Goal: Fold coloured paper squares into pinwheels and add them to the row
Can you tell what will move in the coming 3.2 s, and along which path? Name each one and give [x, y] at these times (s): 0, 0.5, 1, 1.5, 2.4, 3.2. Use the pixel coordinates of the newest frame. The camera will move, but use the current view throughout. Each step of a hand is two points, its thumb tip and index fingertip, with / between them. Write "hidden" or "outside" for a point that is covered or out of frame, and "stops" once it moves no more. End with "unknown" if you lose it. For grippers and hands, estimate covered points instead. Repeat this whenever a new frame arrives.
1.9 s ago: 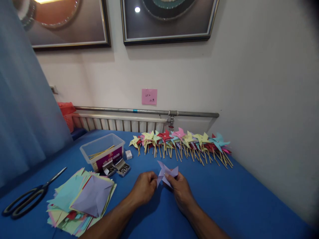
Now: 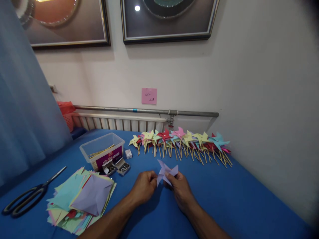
purple paper pinwheel on a stick: [166, 173] [167, 172] [169, 170] [160, 159] [158, 156] [160, 157]
left hand: [155, 181]/[157, 185] [154, 182]/[156, 185] [155, 184]/[156, 187] [153, 175]/[153, 179] [158, 172]/[154, 176] [160, 174]/[155, 179]
right hand: [165, 170]/[165, 171] [166, 171]/[167, 170] [169, 168]/[170, 170] [171, 165]/[168, 170] [157, 181]/[158, 186] [157, 183]/[159, 187]

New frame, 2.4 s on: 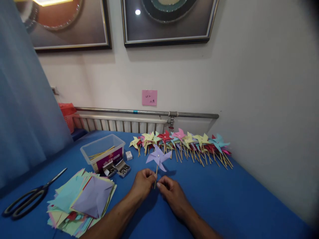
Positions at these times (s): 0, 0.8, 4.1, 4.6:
purple paper pinwheel on a stick: [159, 157] [160, 158] hidden [140, 137]
right hand: [158, 183]/[159, 188] [158, 185]/[160, 189] [158, 179]/[160, 185] [161, 175]/[162, 185]

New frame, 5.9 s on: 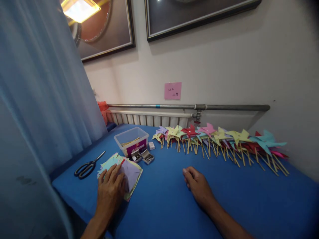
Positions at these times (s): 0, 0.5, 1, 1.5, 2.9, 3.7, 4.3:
purple paper square: [128, 175] [127, 173] [171, 163] [189, 162] [188, 172] [191, 172] [191, 170]
left hand: [123, 178]/[124, 175] [123, 181]/[123, 176] [166, 163]/[164, 167] [182, 157]/[188, 165] [182, 161]/[179, 163] [184, 169]/[189, 170] [185, 167]/[184, 168]
right hand: [183, 168]/[186, 178] [183, 168]/[187, 178] [190, 163]/[184, 162] [196, 162]/[191, 160] [189, 166]/[185, 167] [191, 163]/[186, 168] [188, 167]/[186, 165]

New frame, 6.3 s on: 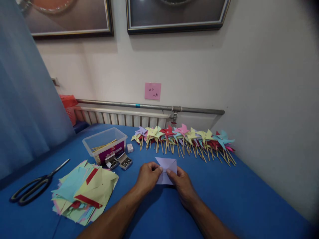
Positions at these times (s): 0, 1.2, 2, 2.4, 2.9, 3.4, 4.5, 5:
purple paper square: [166, 171] [166, 172] [165, 175] [166, 176] [166, 177] stops
left hand: [161, 167]/[161, 172] [163, 168]/[160, 171] [162, 171]/[159, 173] [164, 171]/[159, 174] [163, 173]/[159, 174] [165, 172]/[160, 174] [166, 172]/[160, 174] [167, 171]/[160, 175]
right hand: [166, 168]/[163, 164] [165, 169]/[163, 166] [174, 163]/[169, 166] [170, 165]/[169, 168] [165, 168]/[166, 171] [166, 167]/[167, 168] [165, 168]/[167, 171] [165, 168]/[169, 171]

